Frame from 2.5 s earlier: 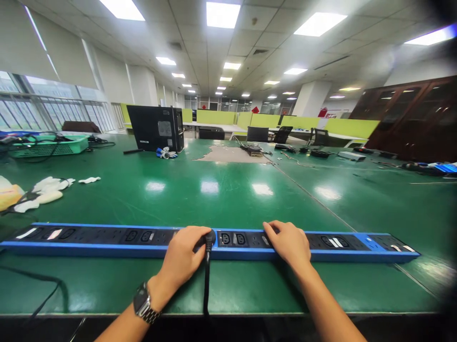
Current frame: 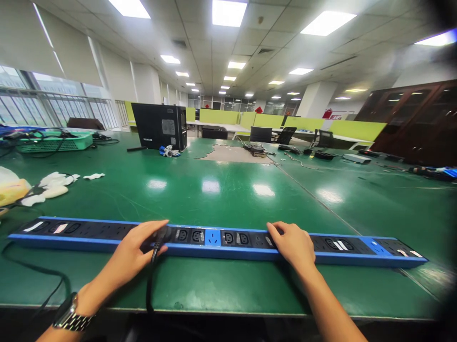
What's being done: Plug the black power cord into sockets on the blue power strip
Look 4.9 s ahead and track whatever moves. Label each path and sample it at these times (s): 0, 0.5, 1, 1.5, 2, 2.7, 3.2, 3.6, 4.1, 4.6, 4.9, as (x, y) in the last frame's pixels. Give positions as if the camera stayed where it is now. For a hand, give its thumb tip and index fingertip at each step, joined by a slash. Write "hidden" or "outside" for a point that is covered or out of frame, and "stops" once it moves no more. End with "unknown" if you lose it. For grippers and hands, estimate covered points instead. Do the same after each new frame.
black power cord with plug: (156, 246) (158, 248) (158, 246) (218, 260) (232, 236) (218, 247) (217, 248) (261, 239) (273, 245) (272, 249) (269, 249)
left hand: (168, 246)/(168, 223) (163, 242)/(169, 227) (160, 239)/(163, 221) (206, 253)/(210, 226) (190, 225)/(189, 217) (191, 227)/(191, 222) stops
right hand: (270, 224)/(270, 229) (270, 224)/(270, 228) (257, 240)/(255, 238) (214, 269)/(222, 236) (225, 235)/(225, 227) (215, 242)/(212, 228) (210, 242)/(214, 228) (247, 232)/(251, 225) (258, 241)/(261, 234) (257, 244)/(261, 235) (255, 246)/(259, 234)

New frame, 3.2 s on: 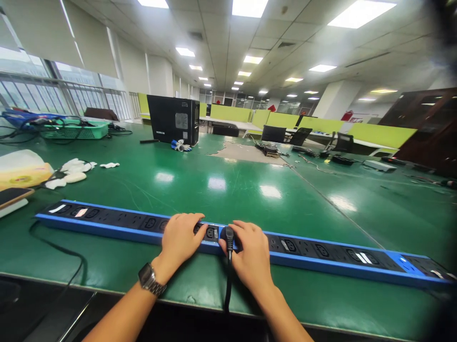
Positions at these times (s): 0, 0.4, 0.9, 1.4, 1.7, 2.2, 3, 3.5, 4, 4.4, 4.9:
black power cord with plug: (230, 247) (277, 242) (289, 250) (288, 254) (285, 254) (286, 255) (283, 253) (283, 252) (312, 243) (233, 243) (230, 246)
right hand: (223, 241)/(228, 227) (263, 234)/(266, 227) (274, 244)/(276, 237) (273, 248)/(276, 238) (270, 249)/(274, 237) (273, 248)/(275, 235) (272, 248)/(273, 237) (272, 247)/(273, 236) (284, 236)/(283, 225) (225, 236)/(227, 231) (235, 252)/(245, 230)

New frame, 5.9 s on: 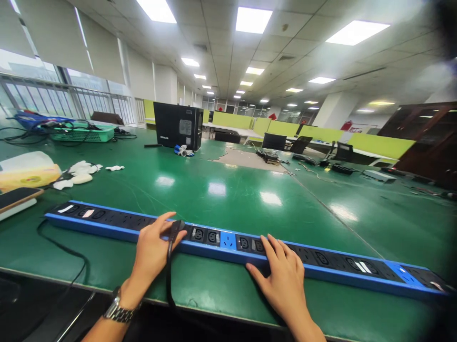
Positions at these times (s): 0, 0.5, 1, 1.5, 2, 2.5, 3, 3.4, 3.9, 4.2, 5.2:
black power cord with plug: (173, 237) (176, 242) (178, 240) (228, 248) (229, 249) (230, 250) (231, 251) (231, 249) (245, 246) (296, 248) (285, 258)
left hand: (185, 230)/(175, 214) (184, 240)/(180, 216) (183, 235)/(183, 216) (221, 242)/(225, 223) (223, 243)/(228, 234) (223, 242)/(230, 230) (222, 253)/(225, 224) (219, 250)/(219, 222) (221, 253)/(218, 221) (222, 255)/(219, 221) (268, 259)/(265, 237)
right hand: (251, 260)/(262, 238) (251, 260)/(261, 238) (251, 261)/(262, 238) (251, 260)/(262, 239) (251, 260)/(262, 239) (251, 261)/(261, 239) (249, 261)/(260, 240) (225, 243)/(230, 235) (238, 237)/(241, 228) (278, 240)/(279, 236) (264, 264)/(290, 237)

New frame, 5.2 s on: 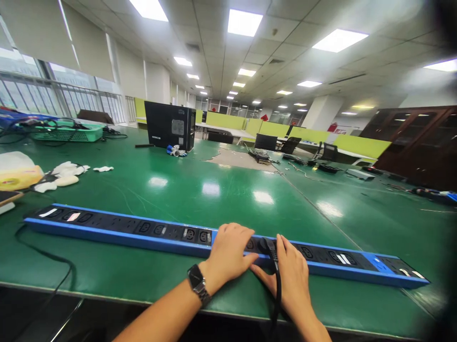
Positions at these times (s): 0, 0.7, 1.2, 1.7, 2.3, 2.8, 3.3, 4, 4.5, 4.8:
black power cord with plug: (273, 255) (231, 224) (220, 249) (223, 249) (162, 238) (166, 239) (168, 242) (189, 229) (236, 242) (227, 246)
left hand: (257, 256)/(255, 235) (235, 217)/(237, 205) (217, 242)/(227, 232) (221, 248)/(225, 232) (176, 231)/(175, 220) (176, 234)/(176, 224) (173, 243)/(172, 213) (167, 241)/(164, 217) stops
right hand: (254, 261)/(278, 234) (254, 260)/(273, 237) (254, 260)/(271, 239) (254, 261)/(271, 239) (254, 261)/(271, 240) (254, 261)/(271, 239) (230, 257)/(236, 241) (184, 222)/(186, 218) (226, 236)/(228, 236) (218, 240)/(223, 237)

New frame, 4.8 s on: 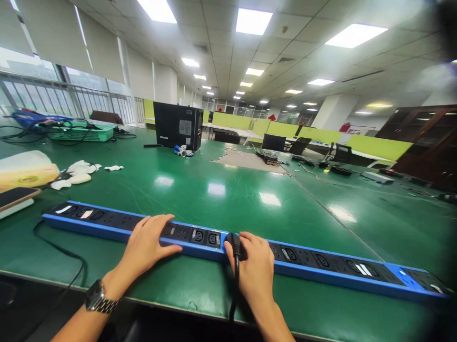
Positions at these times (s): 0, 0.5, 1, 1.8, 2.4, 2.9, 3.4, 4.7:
black power cord with plug: (236, 250) (232, 253) (233, 253) (288, 261) (276, 250) (291, 263) (283, 263) (311, 251)
left hand: (179, 243)/(174, 218) (218, 256)/(224, 231) (227, 247)/(242, 236) (281, 254)/(287, 245) (270, 242)/(273, 240) (282, 256)/(284, 245) (276, 255)/(278, 247) (203, 250)/(197, 224)
right hand: (228, 243)/(233, 240) (236, 260)/(248, 237) (271, 266)/(279, 242) (276, 266)/(280, 244) (273, 266)/(280, 245) (277, 265)/(281, 246) (275, 264)/(280, 245) (287, 244)/(287, 235)

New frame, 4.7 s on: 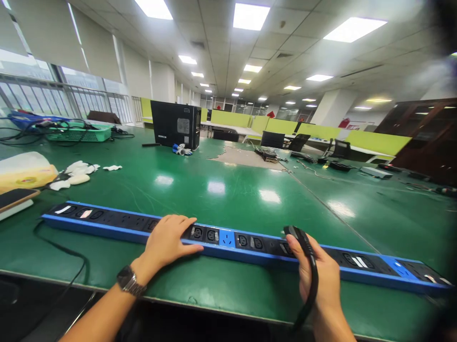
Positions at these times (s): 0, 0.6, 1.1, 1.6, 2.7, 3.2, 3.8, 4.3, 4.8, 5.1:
black power cord with plug: (306, 244) (228, 248) (228, 248) (182, 226) (188, 236) (230, 250) (229, 249) (275, 252) (282, 257) (281, 258)
left hand: (200, 247)/(195, 222) (199, 246)/(195, 216) (218, 249)/(222, 225) (194, 219)/(187, 206) (174, 242)/(176, 212) (179, 241)/(179, 214) (219, 244)/(230, 231) (268, 243)/(274, 236) (274, 248)/(277, 239) (273, 246)/(272, 244)
right hand: (282, 238)/(283, 230) (222, 239)/(229, 234) (230, 259)/(244, 235) (230, 258)/(244, 235) (188, 230)/(191, 220) (226, 243)/(228, 234) (261, 264)/(281, 244) (266, 263)/(283, 246) (275, 266)/(285, 247) (276, 266)/(284, 247)

